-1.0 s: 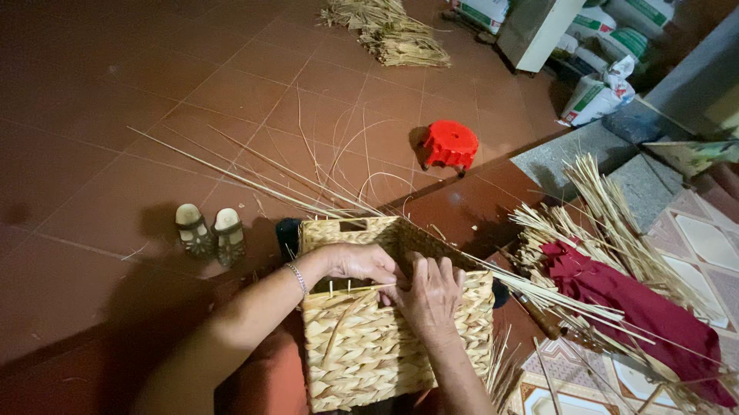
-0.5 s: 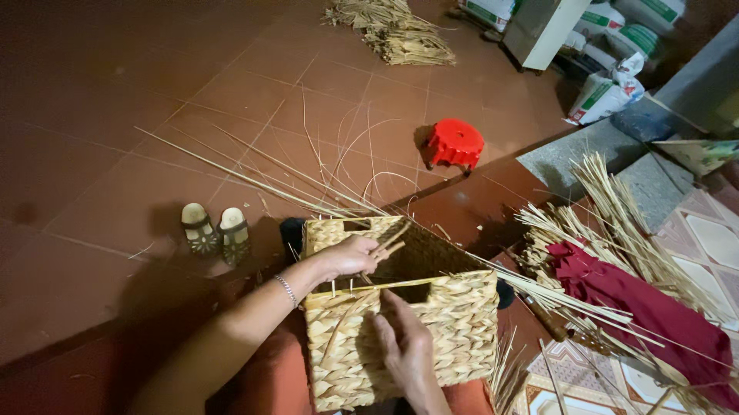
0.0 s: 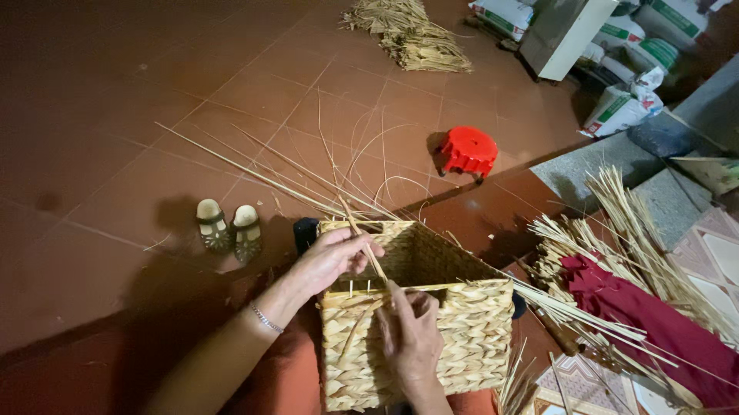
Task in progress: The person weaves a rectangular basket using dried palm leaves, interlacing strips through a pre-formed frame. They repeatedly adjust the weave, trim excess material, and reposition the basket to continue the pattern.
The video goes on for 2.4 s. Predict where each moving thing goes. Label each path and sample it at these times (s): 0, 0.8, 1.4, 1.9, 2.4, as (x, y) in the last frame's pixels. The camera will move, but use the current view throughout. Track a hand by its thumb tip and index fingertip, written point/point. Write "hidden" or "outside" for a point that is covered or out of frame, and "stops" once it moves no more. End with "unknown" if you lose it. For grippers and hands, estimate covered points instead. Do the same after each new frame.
dried palm leaf strip: (365, 244) (377, 275) (367, 290) (362, 310) (364, 294)
left hand: (365, 240)/(373, 246) (361, 277)/(364, 280) (358, 296)/(358, 291) (351, 309)/(340, 300) (356, 298)/(357, 292)
right hand: (379, 314)/(391, 286) (380, 316)/(367, 292) (368, 319)/(361, 300) (359, 321)/(368, 316) (378, 319)/(380, 297)

